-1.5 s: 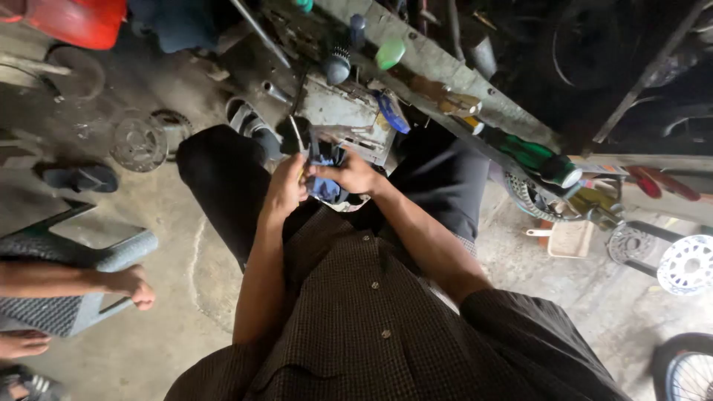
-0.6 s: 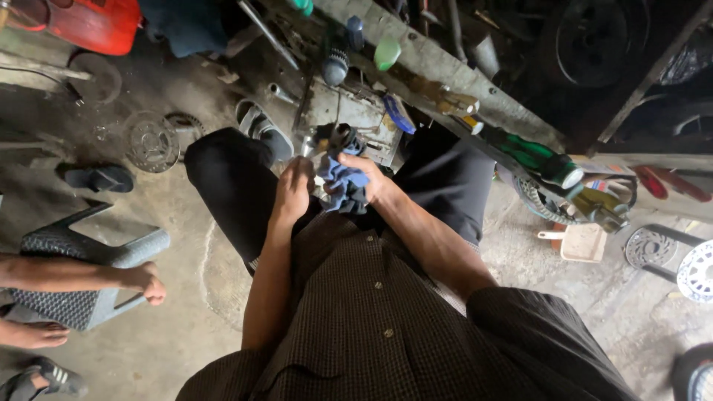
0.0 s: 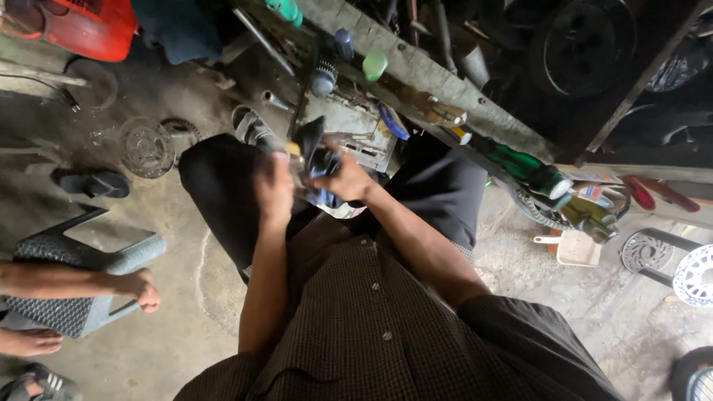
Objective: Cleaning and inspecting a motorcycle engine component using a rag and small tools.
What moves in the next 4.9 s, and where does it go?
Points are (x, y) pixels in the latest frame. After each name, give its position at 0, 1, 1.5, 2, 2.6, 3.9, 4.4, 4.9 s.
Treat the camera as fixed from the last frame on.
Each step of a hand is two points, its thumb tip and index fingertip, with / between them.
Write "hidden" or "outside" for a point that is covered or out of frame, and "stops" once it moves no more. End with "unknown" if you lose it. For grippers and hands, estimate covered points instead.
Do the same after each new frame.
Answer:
blue and black rag: (320, 162) (324, 183) (318, 184) (323, 164) (324, 142) (324, 154) (314, 182) (327, 163)
yellow-handled long-nose pliers: (289, 151) (293, 161) (289, 160) (282, 169) (309, 177) (311, 187) (265, 162) (297, 162)
left hand: (279, 154)/(287, 153) (294, 165)/(286, 162) (283, 162)/(291, 160) (302, 176)/(292, 163) (329, 185)/(320, 163) (307, 202)/(329, 199) (282, 189)/(280, 141) (328, 170)/(303, 146)
right hand: (312, 182)/(324, 139) (312, 157)/(317, 160) (308, 167)/(313, 153) (328, 144)/(324, 142) (332, 137)/(329, 122) (318, 151)/(314, 157) (318, 191)/(313, 171) (327, 140)/(318, 122)

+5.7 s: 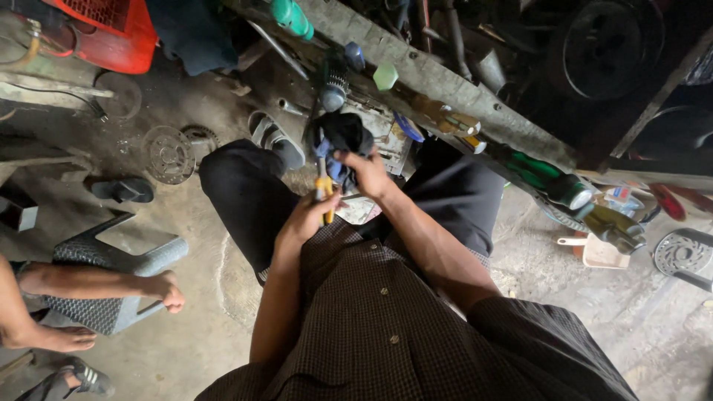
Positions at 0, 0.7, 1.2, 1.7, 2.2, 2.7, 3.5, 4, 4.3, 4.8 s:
blue and black rag: (341, 143) (341, 138) (363, 125) (329, 156) (358, 135) (349, 136) (317, 189) (320, 185) (325, 172) (324, 172)
yellow-handled long-nose pliers: (324, 184) (334, 181) (347, 191) (327, 181) (326, 188) (301, 185) (298, 192) (298, 193) (307, 192) (306, 191)
left hand: (334, 196)/(342, 192) (350, 189)/(349, 189) (341, 195)/(356, 206) (310, 176)/(340, 190) (335, 195)/(323, 191) (320, 186)/(298, 185) (321, 200)/(303, 190) (321, 200)/(303, 192) (317, 204)/(297, 197) (314, 200)/(296, 194)
right hand: (338, 156)/(335, 144) (328, 161)/(332, 146) (348, 131)/(350, 130) (334, 161)/(329, 155) (357, 128)/(354, 127) (343, 139)/(348, 130) (328, 205)/(302, 173) (325, 204)/(309, 166) (325, 188)/(319, 155) (325, 188)/(320, 152)

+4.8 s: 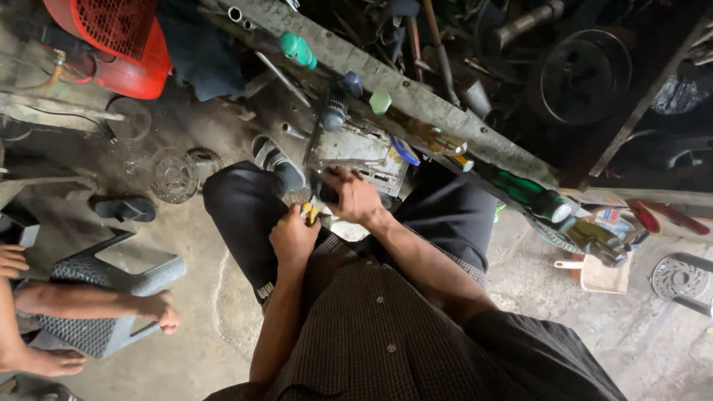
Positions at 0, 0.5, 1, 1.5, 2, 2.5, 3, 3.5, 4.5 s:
blue and black rag: (328, 190) (337, 207) (332, 196) (329, 196) (335, 181) (342, 171) (336, 183) stops
yellow-handled long-nose pliers: (310, 209) (307, 206) (313, 206) (312, 206) (319, 208) (328, 211) (327, 213) (325, 226) (338, 230)
left hand: (318, 218)/(300, 212) (317, 217)/(298, 203) (321, 218)/(303, 206) (323, 216)/(305, 208) (335, 216)/(315, 206) (345, 224)/(332, 211) (348, 223)/(332, 211) (338, 241)/(334, 240) (329, 206)/(329, 198)
right hand: (328, 206)/(323, 171) (331, 195)/(327, 199) (323, 195)/(333, 179) (325, 204)/(330, 180) (334, 169)/(334, 171) (342, 166)/(346, 156) (329, 181)/(334, 181) (353, 164)/(338, 167) (335, 187)/(332, 183)

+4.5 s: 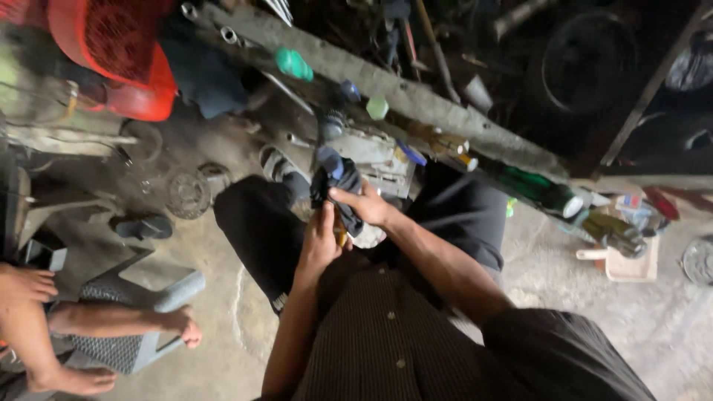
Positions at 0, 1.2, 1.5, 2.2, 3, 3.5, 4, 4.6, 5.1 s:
blue and black rag: (335, 185) (313, 204) (323, 181) (347, 167) (334, 166) (344, 172) (358, 167) (341, 195) (371, 188)
yellow-handled long-nose pliers: (339, 234) (321, 219) (317, 215) (304, 204) (311, 210) (331, 210) (333, 229) (347, 233) (373, 222)
left hand: (328, 211)/(329, 201) (311, 204)/(320, 213) (303, 204)/(322, 211) (310, 216)/(290, 201) (314, 220)/(300, 204) (338, 213)/(333, 227) (328, 226)/(342, 244) (340, 215)/(350, 230) (367, 179)/(360, 172)
right hand: (333, 191)/(331, 187) (317, 212)/(315, 190) (327, 196)/(333, 181) (335, 169)/(347, 155) (339, 173)/(345, 168) (362, 153)/(342, 159) (376, 146)/(356, 154) (338, 207)/(343, 198) (360, 207)/(360, 183)

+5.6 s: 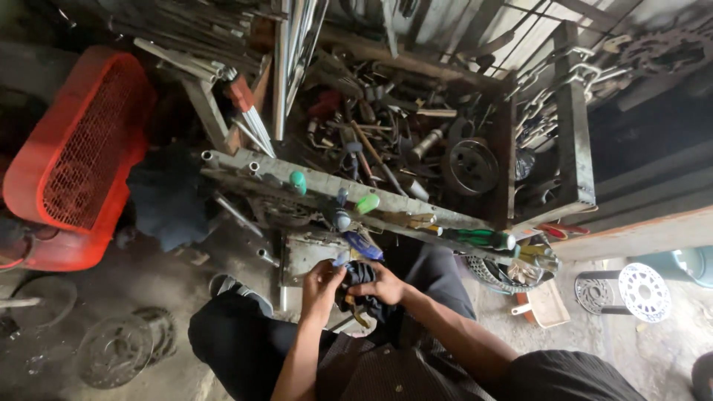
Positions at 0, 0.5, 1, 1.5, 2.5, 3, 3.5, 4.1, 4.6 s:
blue and black rag: (358, 281) (349, 297) (347, 286) (361, 280) (324, 276) (331, 287) (371, 252) (331, 268) (344, 262)
yellow-handled long-nose pliers: (351, 303) (319, 292) (336, 305) (313, 277) (299, 270) (306, 276) (320, 277) (313, 275) (306, 274)
left hand: (342, 269)/(343, 267) (295, 266)/(297, 261) (319, 268)/(325, 264) (289, 259)/(288, 254) (304, 265)/(298, 260) (300, 266)/(297, 261) (297, 261)/(295, 257) (305, 261)/(303, 268) (277, 267)/(274, 272)
right hand: (353, 293)/(345, 273) (364, 312)/(352, 291) (342, 297)/(338, 286) (364, 298)/(363, 279) (320, 300)/(329, 269) (329, 299)/(330, 271) (362, 255)/(369, 243) (331, 291)/(337, 261) (340, 275)/(352, 253)

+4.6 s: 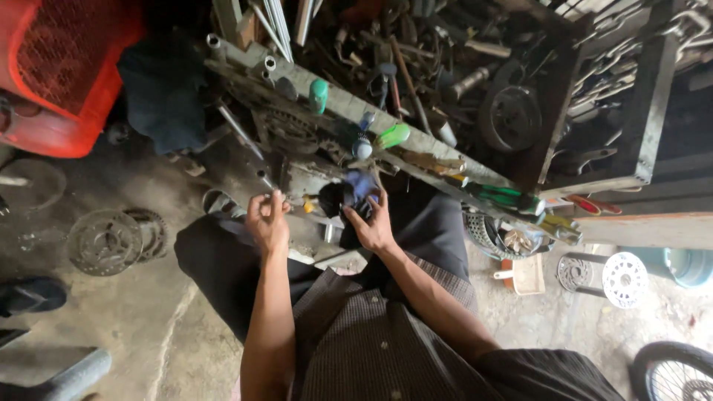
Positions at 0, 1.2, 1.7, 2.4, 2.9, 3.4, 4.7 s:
blue and black rag: (349, 199) (326, 231) (330, 240) (322, 222) (337, 229) (331, 238) (330, 239)
yellow-handled long-nose pliers: (306, 205) (306, 215) (306, 217) (302, 227) (326, 230) (325, 229) (317, 236)
left hand: (276, 192)/(272, 196) (298, 197)/(296, 193) (288, 200)/(292, 199) (285, 197)/(286, 194) (309, 209)/(310, 200) (301, 211)/(301, 204) (299, 212)/(302, 202)
right hand: (343, 212)/(359, 192) (318, 232)/(329, 215) (317, 240)/(324, 231) (321, 231)/(320, 194) (340, 235)/(333, 222) (330, 247)/(322, 232) (331, 240)/(323, 227)

